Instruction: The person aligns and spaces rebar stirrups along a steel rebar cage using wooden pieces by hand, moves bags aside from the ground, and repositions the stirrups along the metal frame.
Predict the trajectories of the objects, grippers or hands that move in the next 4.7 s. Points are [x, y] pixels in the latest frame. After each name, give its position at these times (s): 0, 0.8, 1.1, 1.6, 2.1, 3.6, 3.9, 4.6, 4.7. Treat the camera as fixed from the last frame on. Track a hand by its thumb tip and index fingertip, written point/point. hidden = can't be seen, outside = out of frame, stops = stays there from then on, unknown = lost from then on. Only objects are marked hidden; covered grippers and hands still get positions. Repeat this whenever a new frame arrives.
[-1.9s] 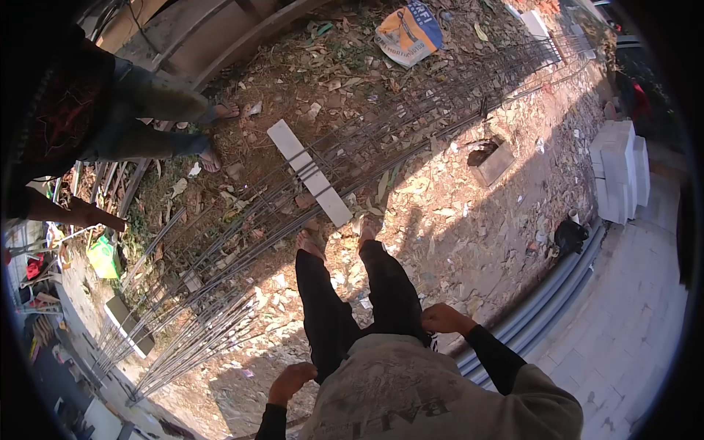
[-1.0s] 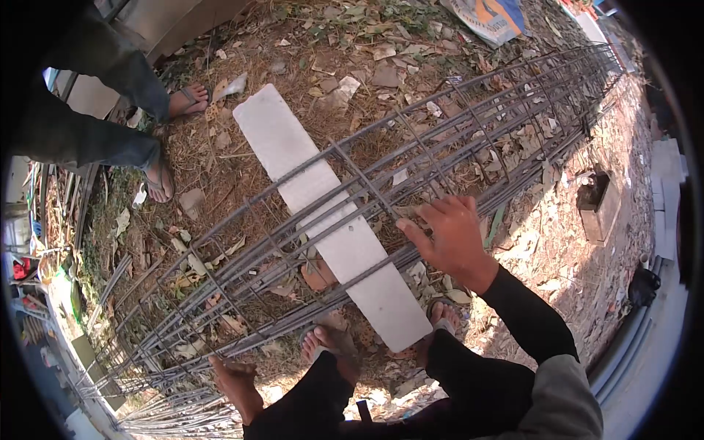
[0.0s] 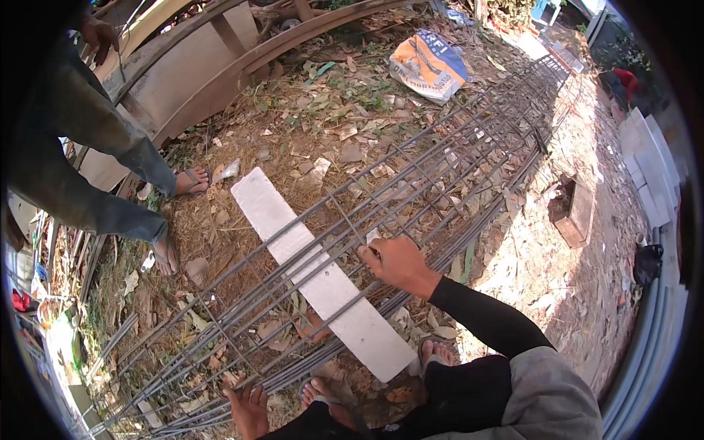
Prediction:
long steel rebar cage with stirrups: [308, 264] [309, 269] [310, 268] [320, 265] [308, 270] [322, 266] stops
left hand: [222, 389]/[236, 379] [222, 388]/[235, 381] [223, 386]/[233, 383] [240, 381]/[246, 373] [220, 366]/[227, 349] [252, 299]/[247, 294] [251, 304]/[247, 296] stops
right hand: [364, 252]/[376, 254] [363, 258]/[377, 254] [365, 259]/[376, 251] [391, 253]/[391, 240] [398, 253]/[396, 247] [380, 279]/[382, 264] [382, 275]/[382, 264] stops

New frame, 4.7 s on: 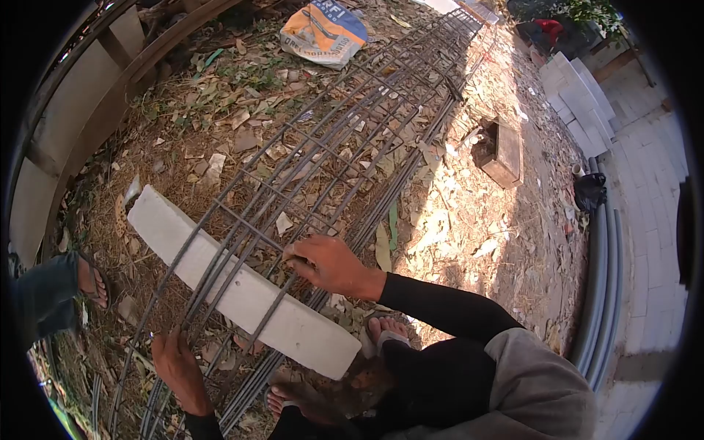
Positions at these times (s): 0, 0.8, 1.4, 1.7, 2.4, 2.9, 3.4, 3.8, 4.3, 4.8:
long steel rebar cage with stirrups: [229, 275] [208, 294] [201, 316] [190, 321] [199, 317] [229, 280] [227, 284] [215, 303] [199, 320] [197, 317]
left hand: [180, 338]/[175, 331] [179, 340]/[175, 329] [185, 351]/[181, 339] [173, 364]/[162, 355] [146, 426]/[142, 423] [149, 431]/[146, 428] [146, 433]/[142, 431] outside [127, 302]/[113, 290] [151, 277]/[141, 267]
right hand: [295, 265]/[290, 256] [270, 258]/[264, 247] [207, 305]/[203, 302] [202, 302]/[197, 300] [202, 303]/[197, 299] [213, 310]/[210, 301] [207, 326]/[210, 308] [203, 317]/[207, 307] [201, 307]/[202, 303] [201, 306]/[201, 303]

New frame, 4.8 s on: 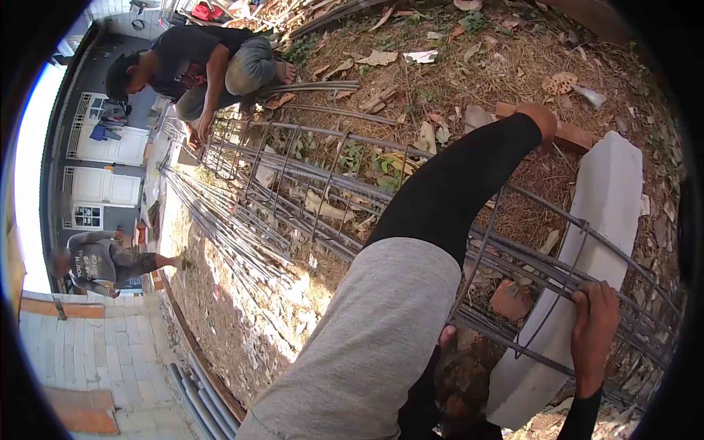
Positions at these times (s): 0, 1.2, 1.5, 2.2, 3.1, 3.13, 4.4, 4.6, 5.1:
short reddish-brown wooden piece: [559, 132] [559, 132] [559, 132] [559, 132] [559, 132] [559, 132] hidden outside outside
long steel rebar cage with stirrups: [567, 286] [555, 301] [555, 294] [582, 300] [593, 303] [597, 310] [600, 311] [599, 317] [598, 291]
left hand: [540, 157]/[538, 135] [356, 185]/[358, 168] [365, 182]/[365, 173] [420, 208]/[419, 189] [572, 297]/[531, 275] [572, 298]/[532, 277] [564, 290]/[531, 271] [572, 287]/[529, 276] [572, 267]/[541, 273]
right hand: [582, 295]/[586, 296] [583, 290]/[586, 291] [582, 288]/[586, 288] [583, 294]/[584, 292] [617, 278]/[620, 271] [624, 251]/[628, 244] unknown

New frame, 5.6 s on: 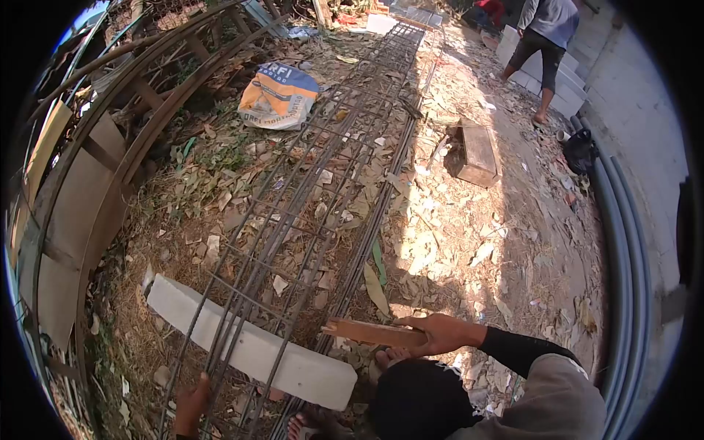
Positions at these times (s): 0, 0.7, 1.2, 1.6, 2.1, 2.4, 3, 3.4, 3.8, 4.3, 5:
short reddish-brown wooden piece: [376, 333] [362, 373] [327, 361] [327, 365] [253, 345] [240, 352] [234, 352] [231, 350] [231, 348] [234, 348] [242, 352]
long steel rebar cage with stirrups: [235, 328] [225, 345] [220, 351] [223, 348] [211, 354] [217, 350] [206, 354] [205, 351] [210, 351] [223, 340] [229, 337]
left hand: [201, 375]/[207, 399] [196, 372]/[199, 398] [192, 372]/[194, 399] [191, 373]/[194, 400] [184, 378]/[189, 406] [188, 376]/[191, 404] [187, 380]/[190, 408] [187, 377]/[189, 404] [197, 377]/[198, 403] [185, 375]/[195, 374] [200, 372]/[200, 370]
right hand: [406, 357]/[401, 326] [395, 406]/[395, 364] [355, 398]/[357, 362] [361, 397]/[360, 365] [278, 390]/[290, 354] [278, 386]/[283, 362] [286, 386]/[281, 362] [278, 383]/[281, 366] [275, 381]/[276, 363] [273, 379]/[275, 359] [230, 382]/[223, 376]

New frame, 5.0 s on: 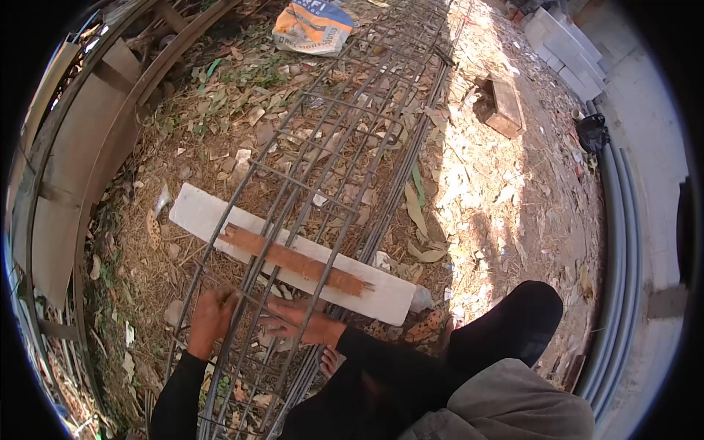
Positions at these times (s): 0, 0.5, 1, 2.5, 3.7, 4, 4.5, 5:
short reddish-brown wooden piece: [295, 262] [295, 262] [295, 262] [280, 257] [278, 256] [271, 252] [286, 260] [284, 258]
left hand: [237, 293]/[234, 292] [241, 293]/[234, 300] [223, 280]/[216, 288] [211, 249]/[185, 237] [246, 241]/[224, 227] [240, 235]/[219, 216] [242, 234]/[220, 216] [242, 221]/[221, 218]
right hand: [276, 301]/[260, 298] [257, 290]/[255, 304] [284, 297]/[277, 308] [330, 293]/[338, 268] [305, 292]/[330, 267] [290, 284]/[328, 267] [376, 228]/[375, 217] [328, 290]/[333, 263]

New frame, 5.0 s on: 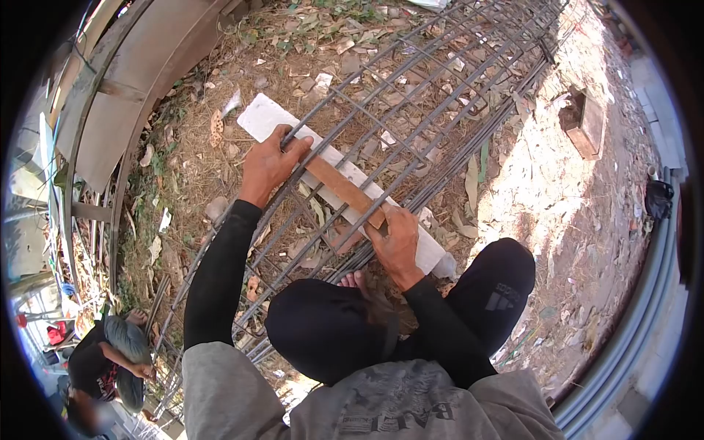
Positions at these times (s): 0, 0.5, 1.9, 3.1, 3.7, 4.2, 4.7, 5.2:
left hand: [310, 141]/[289, 133] [305, 143]/[288, 134] [264, 177]/[258, 165] [243, 162]/[245, 164] [251, 264]/[224, 245] [282, 299]/[257, 281] [272, 299]/[255, 283] [217, 408]/[235, 399]
right hand: [368, 226]/[381, 203] [368, 226]/[379, 206] [352, 249]/[358, 240] [455, 139]/[445, 145] [448, 111]/[440, 107] [454, 100]/[450, 100] [482, 114]/[478, 112] [598, 325]/[586, 329]

